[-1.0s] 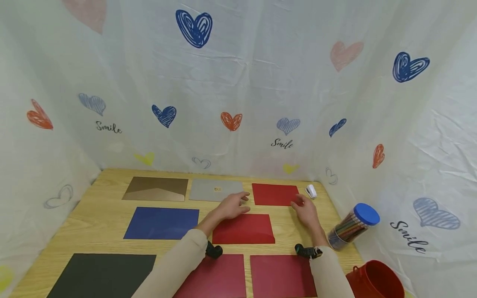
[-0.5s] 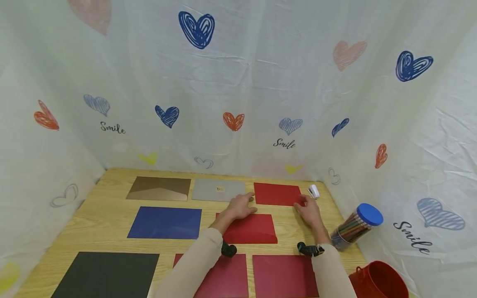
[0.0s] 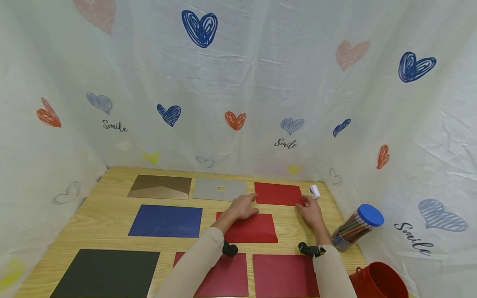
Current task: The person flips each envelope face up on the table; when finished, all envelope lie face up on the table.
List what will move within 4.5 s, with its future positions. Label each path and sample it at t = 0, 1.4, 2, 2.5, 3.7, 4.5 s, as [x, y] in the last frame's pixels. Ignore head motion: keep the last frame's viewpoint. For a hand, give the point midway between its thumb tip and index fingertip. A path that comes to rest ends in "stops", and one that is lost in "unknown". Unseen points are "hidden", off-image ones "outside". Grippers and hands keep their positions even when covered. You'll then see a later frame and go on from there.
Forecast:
left hand: [256, 204] [256, 204] [253, 198] [252, 193] [253, 190] [249, 196]
right hand: [298, 201] [298, 202] [305, 200] [304, 194] [304, 191] [294, 201]

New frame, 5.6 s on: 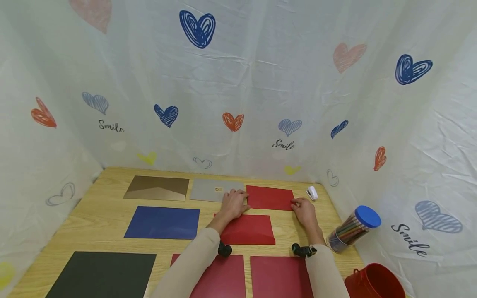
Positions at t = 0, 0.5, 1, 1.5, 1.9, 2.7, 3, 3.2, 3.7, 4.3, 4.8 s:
left hand: [248, 202] [247, 201] [244, 201] [211, 213] [171, 222] [88, 245] [82, 248] [78, 249] [71, 247] [70, 245] [61, 241]
right hand: [291, 204] [291, 204] [285, 198] [252, 209] [209, 224] [149, 259] [145, 267] [145, 268] [145, 265] stops

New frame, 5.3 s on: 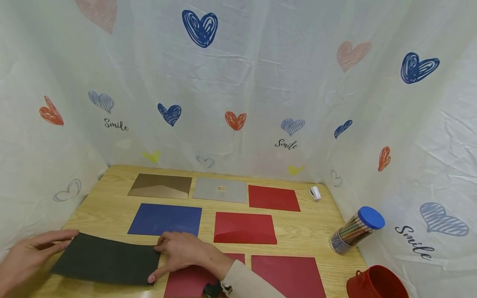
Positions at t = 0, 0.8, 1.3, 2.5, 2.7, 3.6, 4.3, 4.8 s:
dark green envelope with gold emblem: [109, 261] [114, 249] [119, 236] [118, 256] [116, 258] [114, 264] stops
left hand: [67, 239] [68, 233] [68, 239] [81, 235] [80, 236] [85, 245] [86, 249] [88, 248]
right hand: [147, 268] [146, 265] [151, 237] [151, 243] [150, 245] [153, 252] stops

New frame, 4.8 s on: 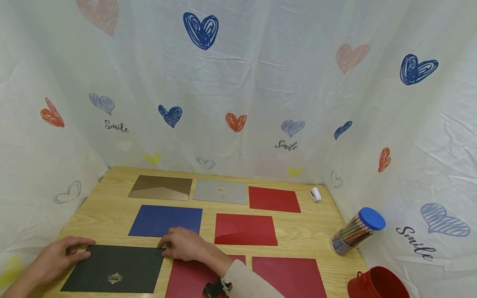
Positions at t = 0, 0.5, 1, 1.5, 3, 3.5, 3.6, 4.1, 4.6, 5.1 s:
large burgundy envelope: [207, 276] [207, 276] [207, 276] [207, 276] [209, 275] [209, 273] [209, 271] [204, 266] [202, 262] [201, 262]
left hand: [88, 250] [125, 237] [171, 247] [177, 261] [177, 266] [176, 263] [177, 260] [173, 252] [171, 248] [169, 248]
right hand: [156, 257] [181, 243] [216, 247] [224, 265] [228, 269] [227, 268] [227, 267] [229, 254] [234, 253] [233, 252]

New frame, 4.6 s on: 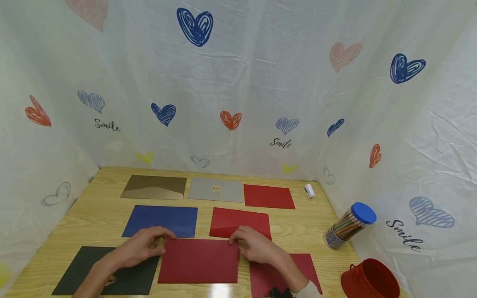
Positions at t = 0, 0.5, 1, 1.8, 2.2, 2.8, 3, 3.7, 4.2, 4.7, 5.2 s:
large burgundy envelope: [199, 261] [198, 262] [197, 260] [199, 241] [200, 221] [202, 221] [201, 222] [202, 237] [202, 250] [201, 265] [201, 267]
left hand: [167, 248] [165, 249] [164, 247] [158, 231] [158, 228] [158, 216] [158, 216] [165, 225] [166, 236] [168, 249] [169, 253]
right hand: [231, 251] [229, 250] [229, 248] [237, 232] [240, 230] [239, 219] [238, 220] [237, 227] [234, 238] [233, 250] [232, 252]

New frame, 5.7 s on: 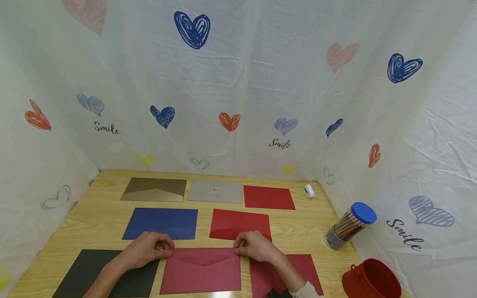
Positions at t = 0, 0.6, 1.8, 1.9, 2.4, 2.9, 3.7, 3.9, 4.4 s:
left hand: [170, 255] [169, 257] [169, 257] [169, 256] [176, 251] [213, 252] [248, 261] stops
right hand: [232, 254] [232, 254] [232, 255] [232, 255] [241, 248] [271, 245] [290, 261] [290, 259] [293, 262]

